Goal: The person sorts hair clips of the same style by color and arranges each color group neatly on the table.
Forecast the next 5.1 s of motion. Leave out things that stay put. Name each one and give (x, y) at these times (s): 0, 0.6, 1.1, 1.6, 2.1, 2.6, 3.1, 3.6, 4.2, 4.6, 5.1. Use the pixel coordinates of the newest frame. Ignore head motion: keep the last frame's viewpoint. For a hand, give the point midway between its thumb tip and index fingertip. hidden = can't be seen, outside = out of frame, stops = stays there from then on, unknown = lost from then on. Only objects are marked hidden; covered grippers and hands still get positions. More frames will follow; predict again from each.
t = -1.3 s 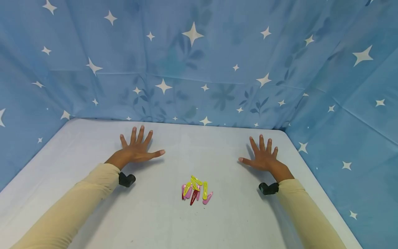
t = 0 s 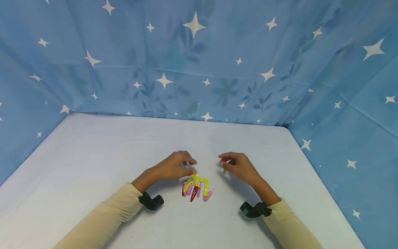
yellow snap hair clip: (195, 180) (195, 180) (196, 179) (197, 177) (197, 174) (198, 173) (198, 172) (198, 172) (197, 172) (197, 171) (198, 168)
yellow snap hair clip: (200, 178) (200, 178) (200, 178) (208, 180) (208, 178) (210, 178) (209, 176) (208, 173) (210, 170) (211, 169) (214, 167)
left hand: (199, 169) (203, 181) (201, 177) (199, 177) (200, 174) (200, 175) (200, 174) (200, 174) (199, 174) (199, 173) (199, 170)
right hand: (223, 162) (212, 175) (208, 182) (209, 183) (209, 180) (209, 181) (211, 176) (210, 175) (211, 170) stops

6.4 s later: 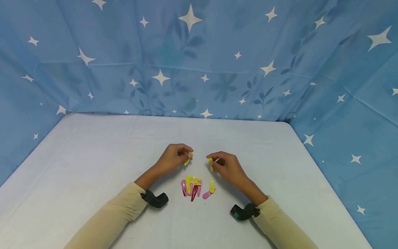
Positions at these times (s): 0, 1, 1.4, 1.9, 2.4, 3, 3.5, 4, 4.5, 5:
yellow snap hair clip: (188, 158) (187, 148) (187, 145) (187, 145) (187, 145) (188, 145) stops
yellow snap hair clip: (211, 164) (203, 147) (200, 144) stops
left hand: (195, 154) (191, 143) (191, 141) (192, 140) (193, 144) stops
right hand: (211, 162) (205, 144) (203, 140) (202, 141) (201, 141) (203, 139) (203, 151) (194, 168) (192, 176) (191, 177)

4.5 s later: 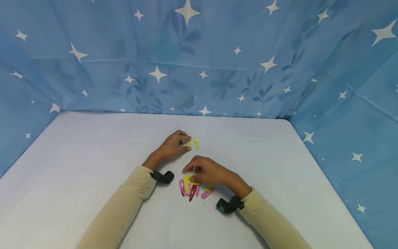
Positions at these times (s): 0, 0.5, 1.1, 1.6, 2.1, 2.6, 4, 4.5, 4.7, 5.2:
yellow snap hair clip: (194, 183) (189, 178) (191, 176) (196, 170) (201, 160) (205, 154) (204, 141) stops
right hand: (190, 176) (190, 177) (192, 176) (196, 168) (203, 157) (207, 150) (206, 137) (205, 139) stops

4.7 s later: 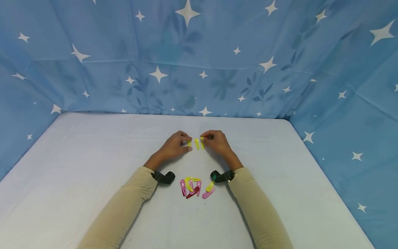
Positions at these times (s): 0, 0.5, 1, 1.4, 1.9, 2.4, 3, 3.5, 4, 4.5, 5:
right hand: (205, 139) (204, 139) (204, 140) (205, 138) (205, 136) (199, 147) (194, 166) (191, 172) (190, 174) (191, 178) (194, 180)

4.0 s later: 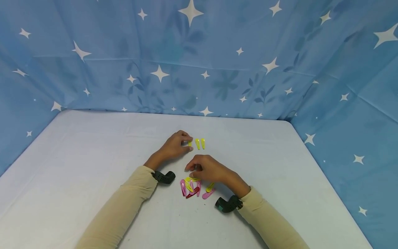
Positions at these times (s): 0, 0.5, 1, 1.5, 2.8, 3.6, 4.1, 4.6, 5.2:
yellow snap hair clip: (194, 180) (190, 180) (191, 180) (190, 179) (194, 169) (204, 156) (211, 148) (210, 144) (210, 143)
right hand: (191, 174) (192, 178) (194, 181) (195, 179) (195, 169) (206, 153) (213, 144) (213, 141) (212, 140)

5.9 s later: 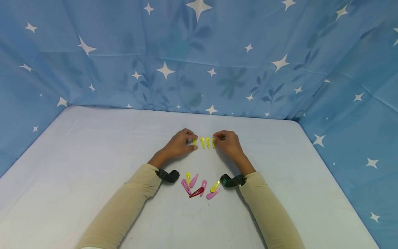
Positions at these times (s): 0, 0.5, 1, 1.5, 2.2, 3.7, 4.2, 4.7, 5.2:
yellow snap hair clip: (188, 178) (188, 178) (188, 178) (188, 178) (188, 178) (188, 177) (188, 175) (191, 171) (197, 164)
right hand: (218, 138) (219, 136) (208, 141) (198, 153) (189, 170) (190, 179) (190, 174) (191, 169) (197, 161)

